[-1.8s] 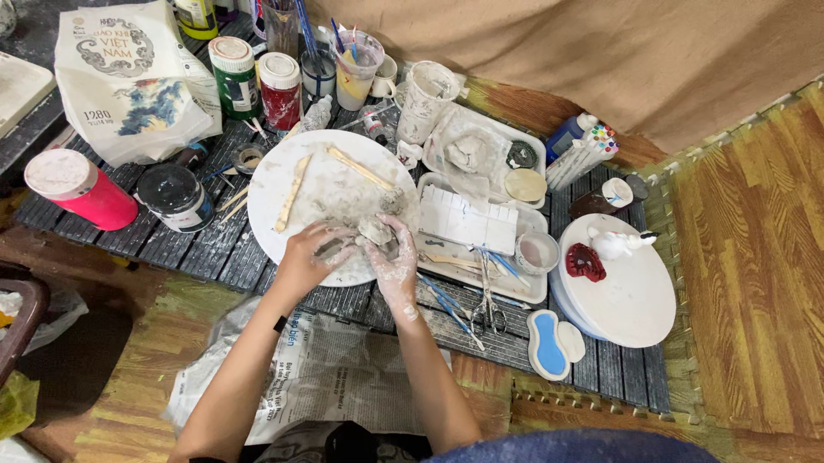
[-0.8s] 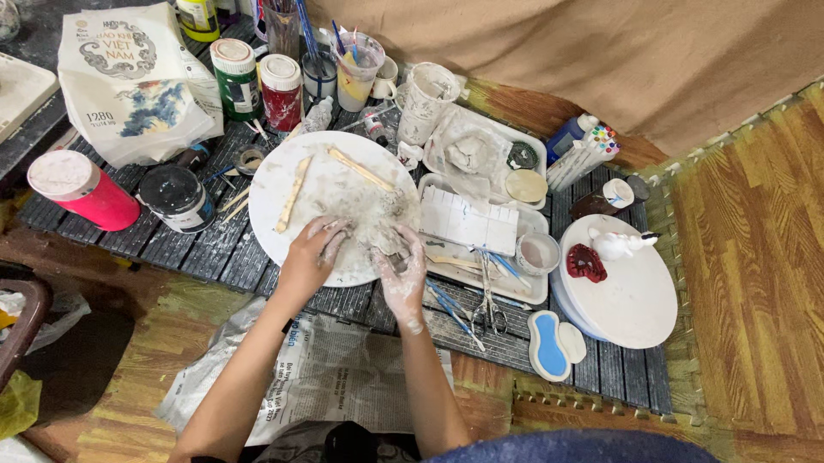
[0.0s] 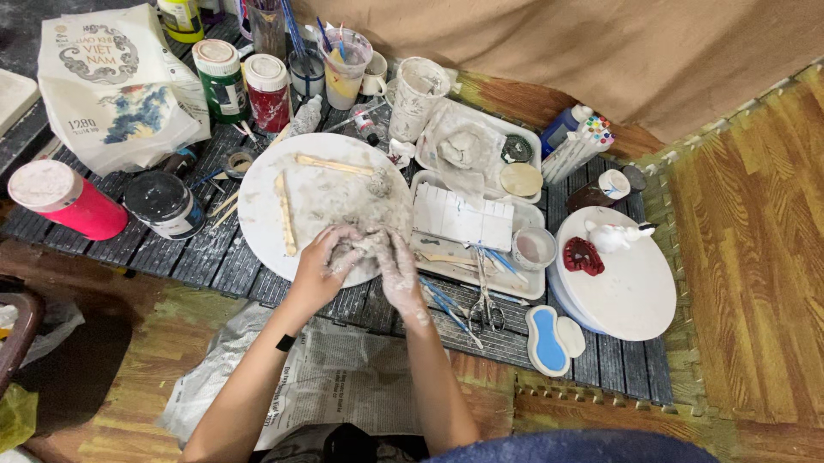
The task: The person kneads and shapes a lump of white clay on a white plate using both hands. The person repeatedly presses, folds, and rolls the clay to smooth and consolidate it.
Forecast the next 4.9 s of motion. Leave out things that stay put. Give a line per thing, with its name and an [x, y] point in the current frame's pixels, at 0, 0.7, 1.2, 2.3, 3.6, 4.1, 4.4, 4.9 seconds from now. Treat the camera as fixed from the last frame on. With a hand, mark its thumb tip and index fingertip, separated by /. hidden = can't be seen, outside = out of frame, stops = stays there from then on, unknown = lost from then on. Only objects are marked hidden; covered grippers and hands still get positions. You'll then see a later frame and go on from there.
lump of white-grey clay: [369, 244] [360, 240] [349, 237] [337, 252] [304, 248] stops
left hand: [361, 256]/[356, 233] [358, 254]/[349, 225] [353, 249]/[340, 227] [340, 266]/[324, 248] [305, 264]/[296, 241] stops
right hand: [381, 249]/[378, 233] [368, 239]/[372, 233] [361, 245]/[362, 225] [367, 238]/[361, 222] [392, 223]/[388, 215] [374, 230]/[367, 241] [371, 230]/[370, 236] [372, 236]/[372, 234]

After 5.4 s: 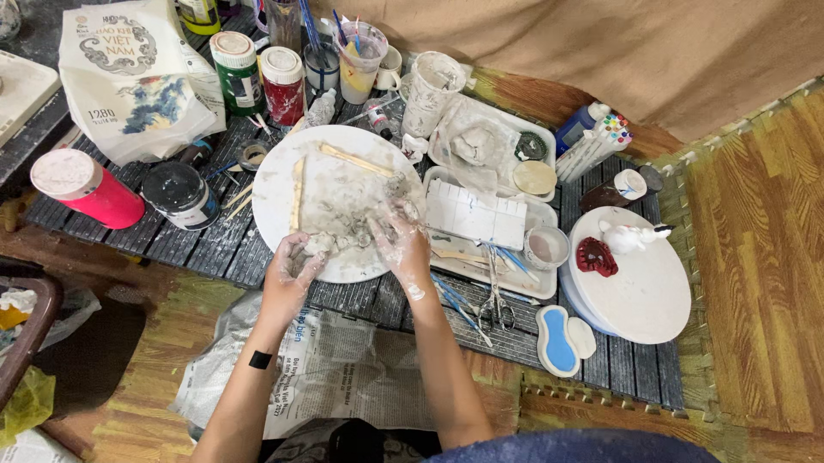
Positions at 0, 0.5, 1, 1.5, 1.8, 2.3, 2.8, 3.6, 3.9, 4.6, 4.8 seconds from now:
right hand: [376, 222]/[379, 212] [378, 222]/[391, 233] [349, 236]/[355, 218] [341, 258]/[345, 235] [360, 238]/[364, 223] [377, 225]/[379, 210] [374, 228]/[369, 213] [378, 221]/[380, 210] [378, 221]/[370, 199] [374, 222]/[374, 210] [379, 218]/[377, 206]

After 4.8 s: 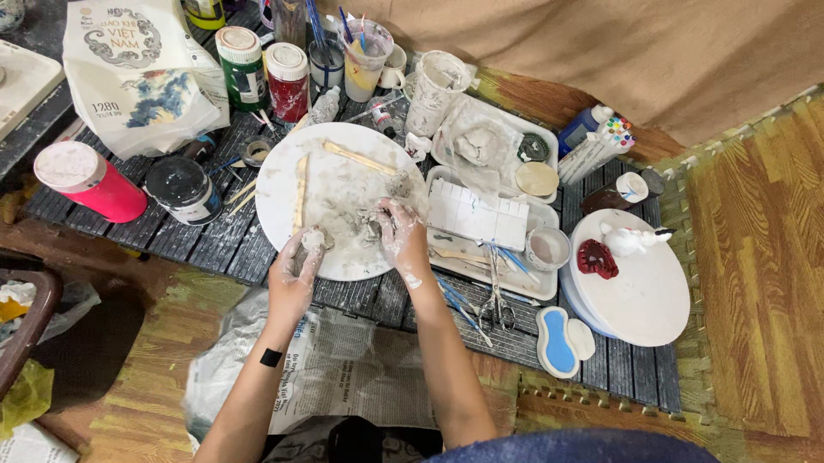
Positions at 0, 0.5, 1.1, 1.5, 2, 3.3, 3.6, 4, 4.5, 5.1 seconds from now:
lump of white-grey clay: [313, 239] [313, 239] [313, 239] [313, 239] [339, 212] [354, 214] [340, 214] [343, 216] [347, 218] [353, 220]
left hand: [318, 253]/[309, 231] [318, 253]/[309, 230] [317, 252]/[309, 230] [320, 252]/[314, 230] [341, 221]/[338, 198] [357, 224]/[349, 203] [346, 223]/[338, 204] [350, 224]/[342, 205] [355, 226]/[346, 207] [360, 229]/[352, 211]

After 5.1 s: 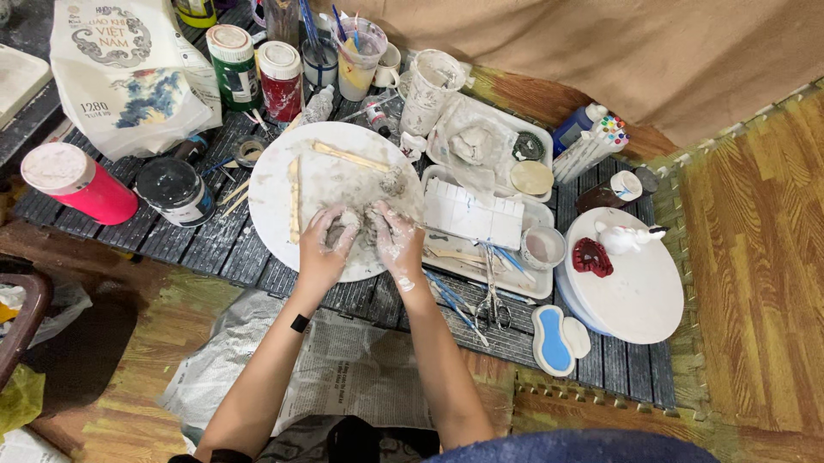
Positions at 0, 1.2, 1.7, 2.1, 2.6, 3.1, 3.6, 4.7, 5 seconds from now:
lump of white-grey clay: [348, 220] [344, 220] [328, 214] [320, 211] [317, 214] [315, 211] [316, 211] [309, 213] [308, 213]
left hand: [355, 229]/[346, 210] [354, 229]/[345, 209] [336, 222]/[324, 202] [323, 221]/[312, 204] [318, 221]/[306, 201] stops
right hand: [380, 216]/[378, 203] [399, 206]/[392, 194] [366, 212]/[372, 193] [339, 226]/[347, 206] [346, 231]/[345, 223] [388, 192]/[391, 173] [427, 182]/[394, 193] [403, 170]/[391, 197] [433, 172]/[414, 196]

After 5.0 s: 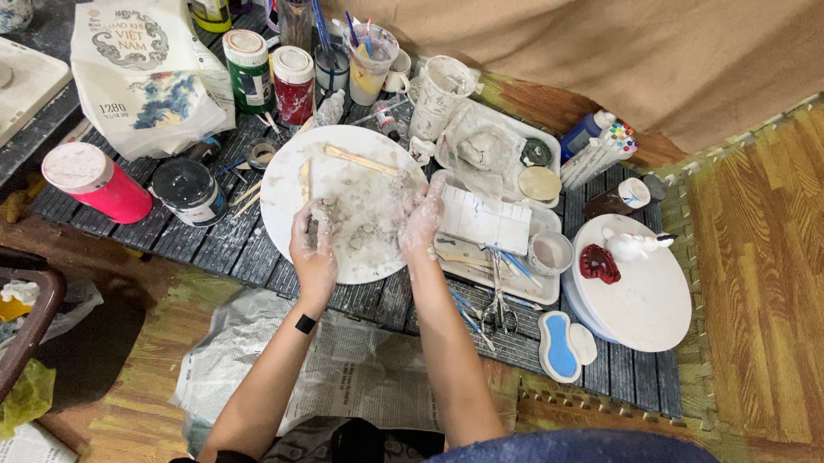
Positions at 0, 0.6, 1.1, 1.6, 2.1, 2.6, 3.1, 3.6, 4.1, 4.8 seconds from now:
lump of white-grey clay: [319, 212] [322, 214] [321, 215] [326, 215] [347, 215] [350, 220] [348, 217] [358, 223] stops
left hand: [326, 220]/[318, 203] [326, 223]/[319, 205] [326, 223]/[317, 204] [334, 223]/[321, 205] [340, 230]/[341, 204] [343, 221]/[347, 211] [339, 224]/[341, 208] [359, 236]/[356, 211] [357, 237]/[356, 216] [352, 231]/[347, 212]
right hand: [443, 174]/[423, 198] [379, 169]/[391, 153] [388, 153]/[390, 162] [388, 181]/[387, 174] [354, 228]/[357, 202] [357, 229]/[363, 203] [351, 230]/[359, 207] [369, 236]/[375, 212] [365, 235]/[370, 217] [365, 232]/[368, 223]

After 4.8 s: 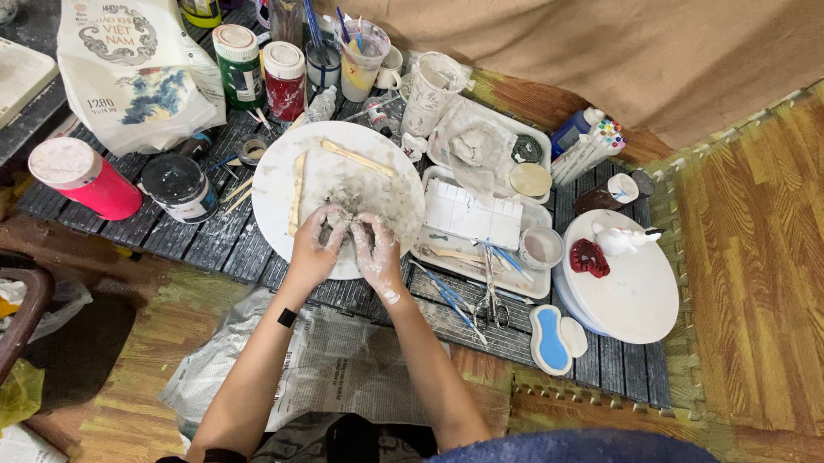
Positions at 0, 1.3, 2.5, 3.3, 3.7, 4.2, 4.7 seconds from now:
left hand: [344, 227]/[338, 208] [345, 231]/[344, 214] [339, 229]/[343, 214] [344, 225]/[336, 225] [339, 221]/[343, 214] [350, 229]/[344, 213] [337, 219]/[338, 208]

